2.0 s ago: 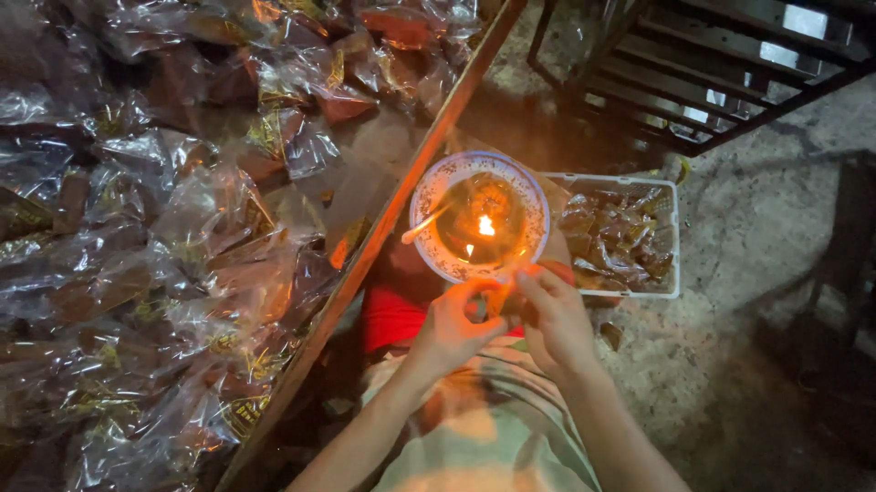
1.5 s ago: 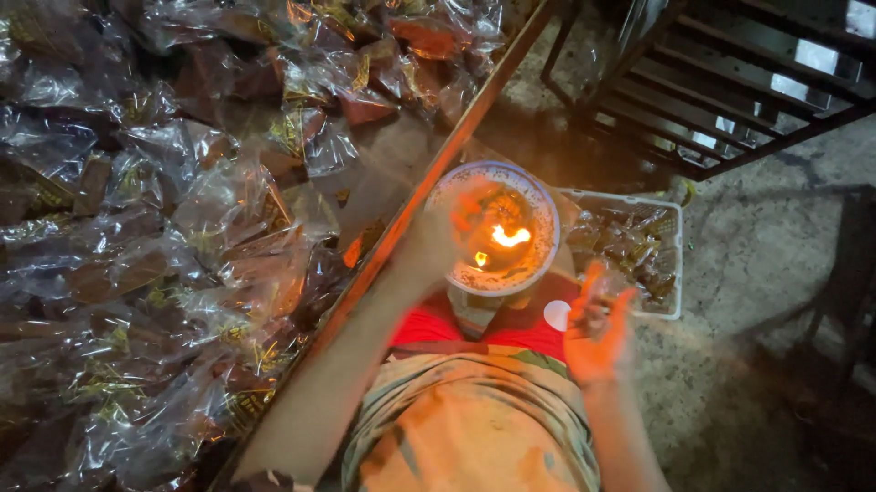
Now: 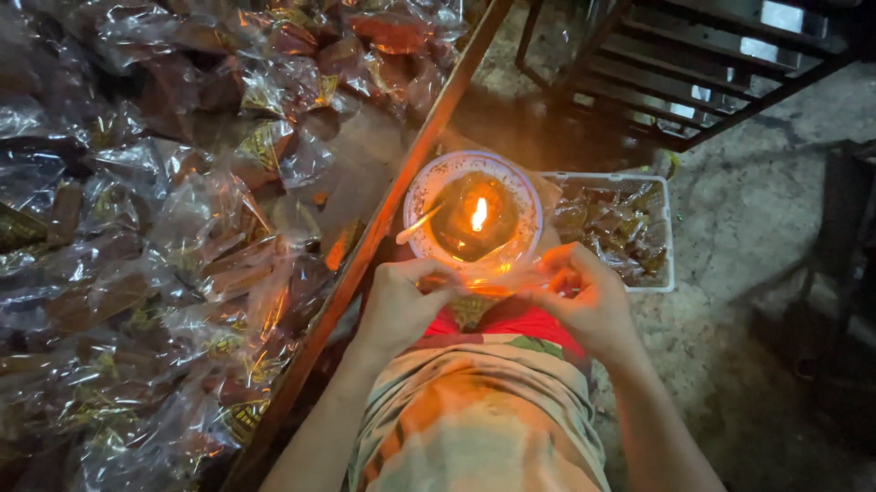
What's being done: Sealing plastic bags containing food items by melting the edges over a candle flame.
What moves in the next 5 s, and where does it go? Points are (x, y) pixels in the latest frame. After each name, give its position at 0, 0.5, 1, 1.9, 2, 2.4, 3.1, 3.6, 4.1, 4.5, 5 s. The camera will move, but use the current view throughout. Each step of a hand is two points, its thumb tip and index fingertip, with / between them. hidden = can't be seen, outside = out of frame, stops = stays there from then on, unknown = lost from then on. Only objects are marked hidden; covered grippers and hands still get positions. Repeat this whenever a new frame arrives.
clear bag with brown food piece: (475, 297) (486, 292) (485, 287) (478, 275) (479, 281) (491, 293) hidden hidden hidden hidden hidden
clear bag with brown food piece: (278, 154) (278, 154) (278, 154) (278, 154) (278, 154) (278, 154) (270, 134) (447, 275) (484, 302) (493, 306) (510, 311)
left hand: (466, 287)/(467, 279) (470, 285)/(474, 275) (456, 264)/(453, 263) (501, 250)/(492, 266) (496, 253)/(492, 267) (501, 314)/(496, 272) (290, 146)/(243, 123) (430, 230)/(413, 233) (470, 291)/(470, 279) (468, 283)/(467, 275) (481, 310)/(479, 300)
right hand: (515, 295)/(534, 269) (515, 286)/(520, 264) (519, 281)/(535, 296) (529, 261)/(533, 266) (516, 257)/(518, 258) (503, 281)/(511, 296) (606, 271)/(580, 276) (468, 297)/(493, 259) (524, 292)/(534, 280) (536, 266)/(520, 268) (524, 336)/(514, 257)

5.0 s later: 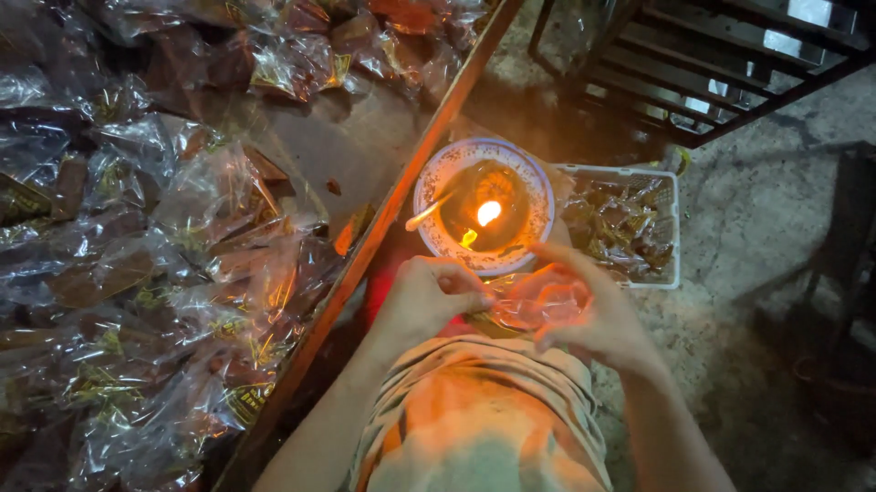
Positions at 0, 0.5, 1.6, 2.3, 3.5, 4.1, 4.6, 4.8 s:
clear bag with brown food piece: (523, 303) (494, 295) (485, 266) (528, 316) hidden hidden hidden hidden
clear bag with brown food piece: hidden hidden hidden hidden (259, 46) (491, 275) (507, 313) (499, 345)
left hand: (492, 301)/(490, 292) (461, 283)/(472, 273) (497, 254)/(497, 267) (512, 321)/(548, 263) (235, 54)/(248, 29) (465, 262)/(457, 247) (506, 282)/(486, 307) (462, 251)/(476, 244)
right hand: (535, 330)/(528, 249) (533, 286)/(524, 290) (552, 261)/(545, 254) (526, 287)/(523, 296) (653, 283)/(640, 281) (489, 295)/(517, 238) (499, 306)/(510, 294) (512, 358)/(520, 369)

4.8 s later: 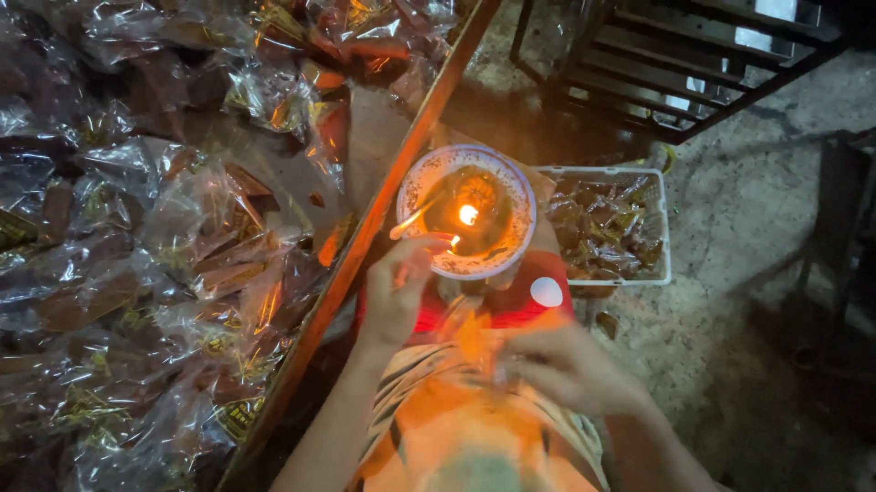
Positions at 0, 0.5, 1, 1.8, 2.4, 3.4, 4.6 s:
clear bag with brown food piece: (479, 344) (510, 318) (495, 303) (493, 291) (500, 300) (502, 290) hidden
clear bag with brown food piece: (327, 137) (327, 137) (327, 137) (327, 137) (327, 137) (327, 137) (290, 149)
left hand: (437, 254)/(453, 246) (495, 329)/(496, 328) (492, 293)/(478, 274) (473, 286)/(465, 283) (497, 303)/(491, 273) (513, 293)/(493, 312) (323, 167)/(327, 159)
right hand: (492, 356)/(501, 366) (510, 289)/(511, 292) (526, 288)/(529, 289) (546, 281)/(529, 280) (505, 282)/(523, 297) (507, 278)/(511, 283) (558, 297)/(561, 286)

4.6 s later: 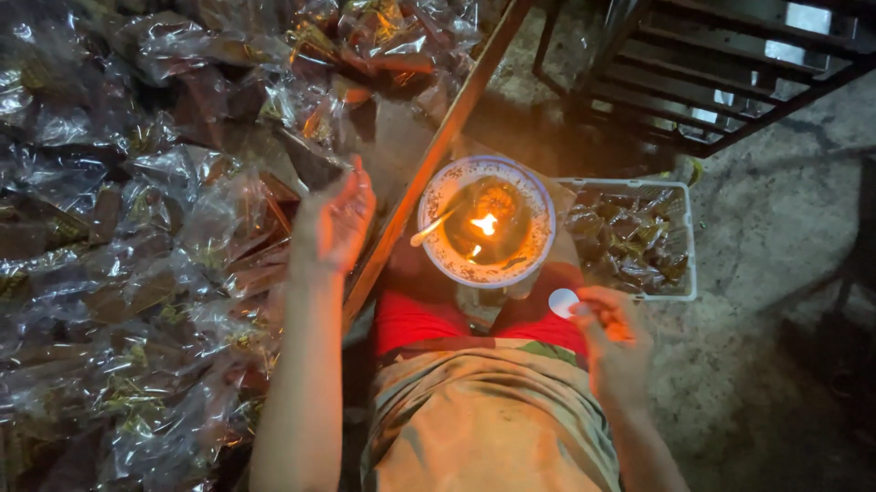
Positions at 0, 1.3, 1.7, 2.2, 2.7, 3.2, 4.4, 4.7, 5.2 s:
clear bag with brown food piece: (320, 157) (624, 439) (533, 334) (535, 305) (523, 306) (519, 296) (503, 290) (510, 300) (487, 283)
left hand: (350, 175)/(354, 168) (460, 274)/(478, 255) (515, 343)/(516, 344) (506, 310)/(504, 314) (499, 293)/(497, 297) (510, 299)/(512, 282) (472, 262)/(461, 268) (513, 301)/(504, 274) (497, 255)/(509, 274)
right hand: (574, 307)/(578, 296) (561, 366)/(551, 362) (555, 314)/(546, 317) (605, 267)/(610, 256) (545, 296)/(555, 283) (544, 289)/(552, 280) (542, 284)/(551, 306) (533, 285)/(549, 281) (570, 279)/(577, 276)

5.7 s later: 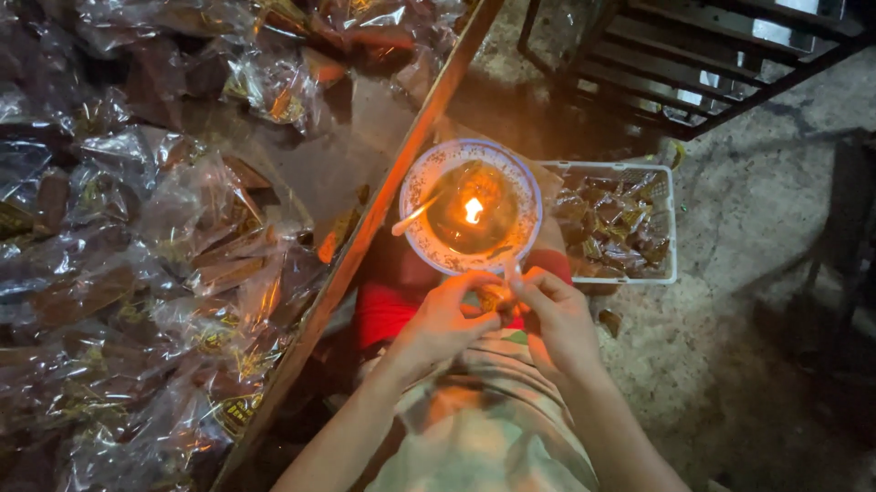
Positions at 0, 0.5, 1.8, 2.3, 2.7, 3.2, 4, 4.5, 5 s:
clear bag with brown food piece: (495, 297) (590, 297) hidden hidden hidden hidden hidden hidden hidden
clear bag with brown food piece: hidden hidden (486, 320) (511, 304) (511, 289) (491, 285) (471, 275) (485, 290) (504, 319)
left hand: (507, 319)/(506, 287) (413, 260)/(420, 220) (478, 328)/(478, 279) (492, 313)/(484, 300) (490, 298)/(478, 290) (473, 273)/(458, 272) (477, 261)/(475, 276) (496, 279)/(489, 285) (480, 323)/(507, 270)
right hand: (501, 280)/(507, 294) (601, 274)/(593, 285) (514, 315)/(491, 323) (543, 275)/(547, 285) (560, 268)/(568, 271) (522, 287)/(535, 295) (577, 272)/(591, 281) (501, 265)/(498, 265) (502, 283)/(500, 294)

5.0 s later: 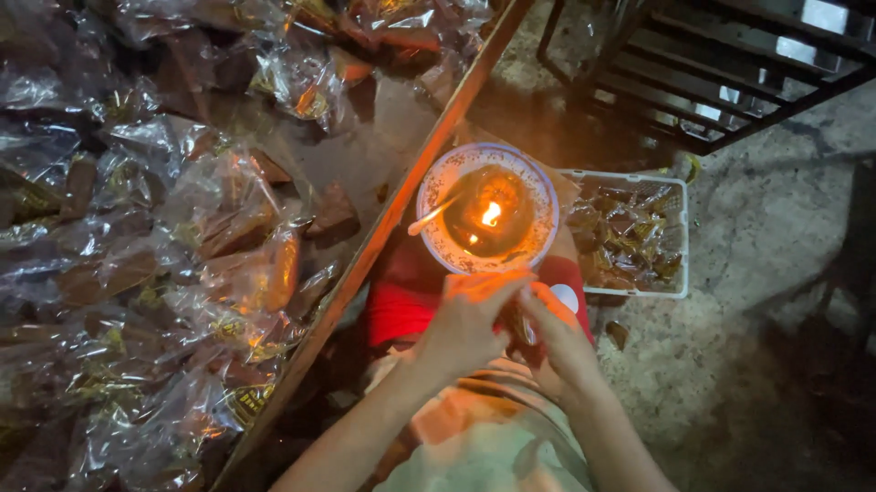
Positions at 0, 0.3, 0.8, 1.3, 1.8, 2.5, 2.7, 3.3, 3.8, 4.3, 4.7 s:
clear bag with brown food piece: (520, 325) (632, 253) hidden hidden hidden hidden hidden hidden hidden hidden hidden
clear bag with brown food piece: (298, 87) (298, 87) (304, 80) (310, 157) (498, 336) (510, 361) (499, 361) (536, 313) (514, 303) (526, 306) (492, 275)
left hand: (496, 328)/(526, 277) (411, 222)/(415, 190) (343, 117)/(324, 90) (333, 180)/(330, 176) (494, 306)/(512, 297) (457, 275)/(457, 250) (507, 384)/(520, 340) (510, 324)/(506, 317) (492, 301)/(479, 303) (521, 316)/(515, 293) (506, 253)/(509, 271)
right hand: (519, 289)/(517, 300) (627, 277)/(618, 280) (600, 295)/(597, 291) (558, 295)/(557, 284) (522, 304)/(515, 311) (548, 372)/(550, 378) (517, 385)/(517, 379) (556, 318)/(568, 294) (544, 305)/(554, 302) (548, 300)/(574, 314) (577, 283)/(590, 300)

